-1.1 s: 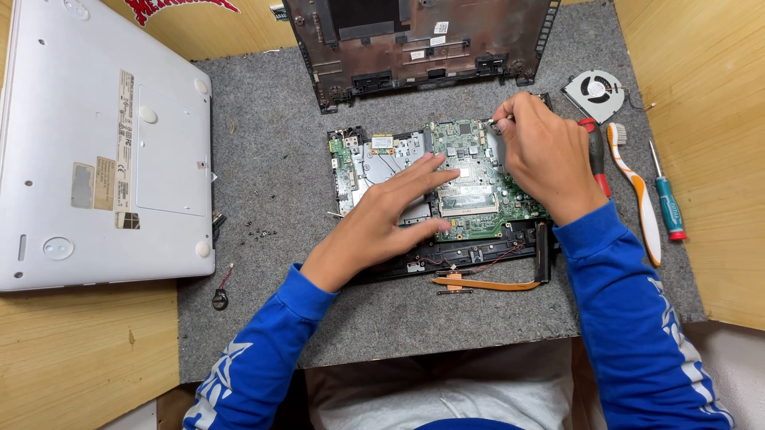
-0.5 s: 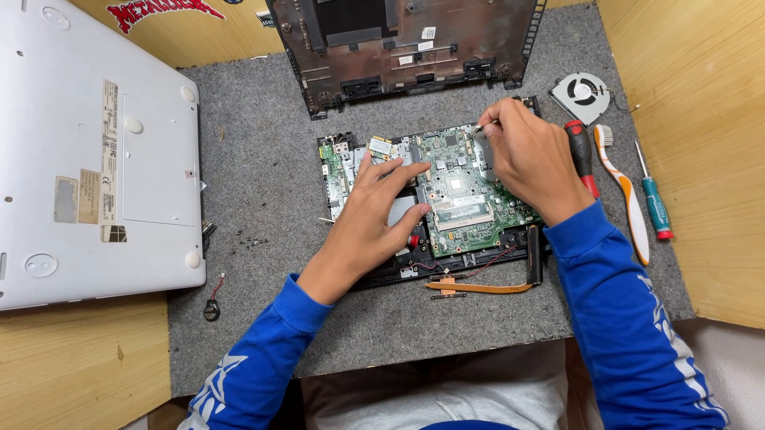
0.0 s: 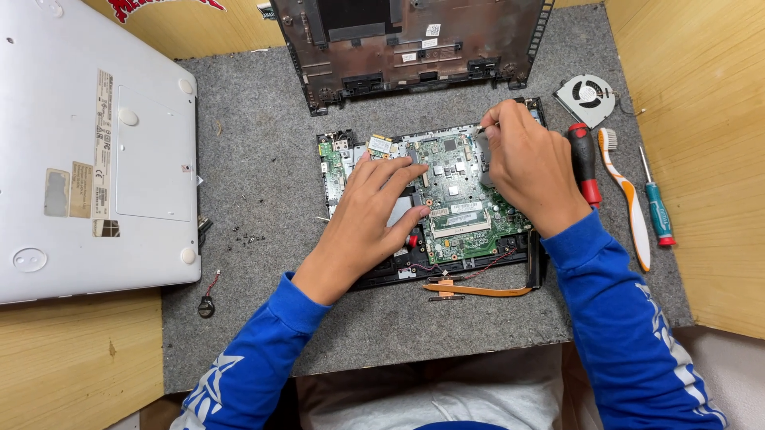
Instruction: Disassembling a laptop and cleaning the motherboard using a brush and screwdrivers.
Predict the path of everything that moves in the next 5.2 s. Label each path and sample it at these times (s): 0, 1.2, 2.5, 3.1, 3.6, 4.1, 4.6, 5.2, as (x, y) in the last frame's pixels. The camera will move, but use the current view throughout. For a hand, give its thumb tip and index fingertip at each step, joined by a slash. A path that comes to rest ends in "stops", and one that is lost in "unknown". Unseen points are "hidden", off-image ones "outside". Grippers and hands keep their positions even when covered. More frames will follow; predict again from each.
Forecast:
green laptop motherboard: (464, 199) (453, 198) (478, 199) (476, 198) (479, 194) (478, 188) (478, 199) (476, 197)
beige display cable: (482, 128) (488, 124) (499, 125) stops
left hand: (426, 207)/(427, 166) (395, 209)/(399, 175) (442, 227)/(427, 194) (441, 230)/(432, 188) (442, 220)/(427, 196) (436, 207)/(426, 185) (439, 218)/(426, 195) (434, 221)/(425, 195)
right hand: (495, 128)/(491, 127) (503, 125)/(502, 120) (539, 166)/(543, 151) (540, 182)/(536, 164) (536, 175)/(537, 145) (546, 175)/(547, 147) (546, 195)/(538, 169) (545, 197)/(541, 160)

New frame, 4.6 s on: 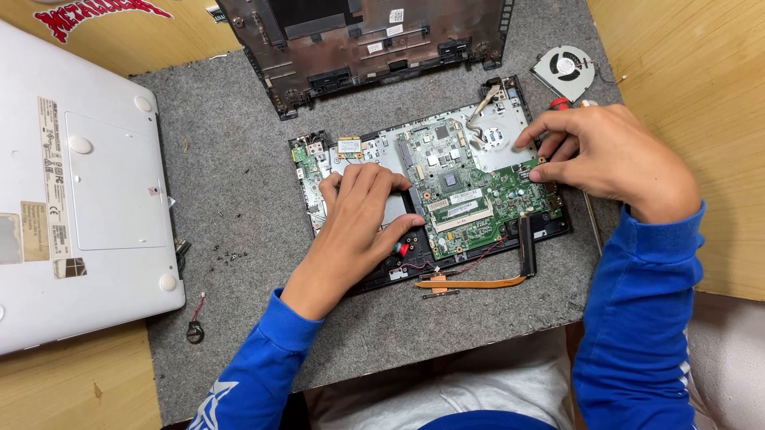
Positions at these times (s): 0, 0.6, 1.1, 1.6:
left hand: (423, 218)/(408, 195) (419, 221)/(406, 195) (416, 221)/(405, 195) (424, 219)/(424, 185)
right hand: (532, 180)/(521, 153) (532, 182)/(524, 143) (532, 182)/(523, 144) (496, 117)/(478, 98)

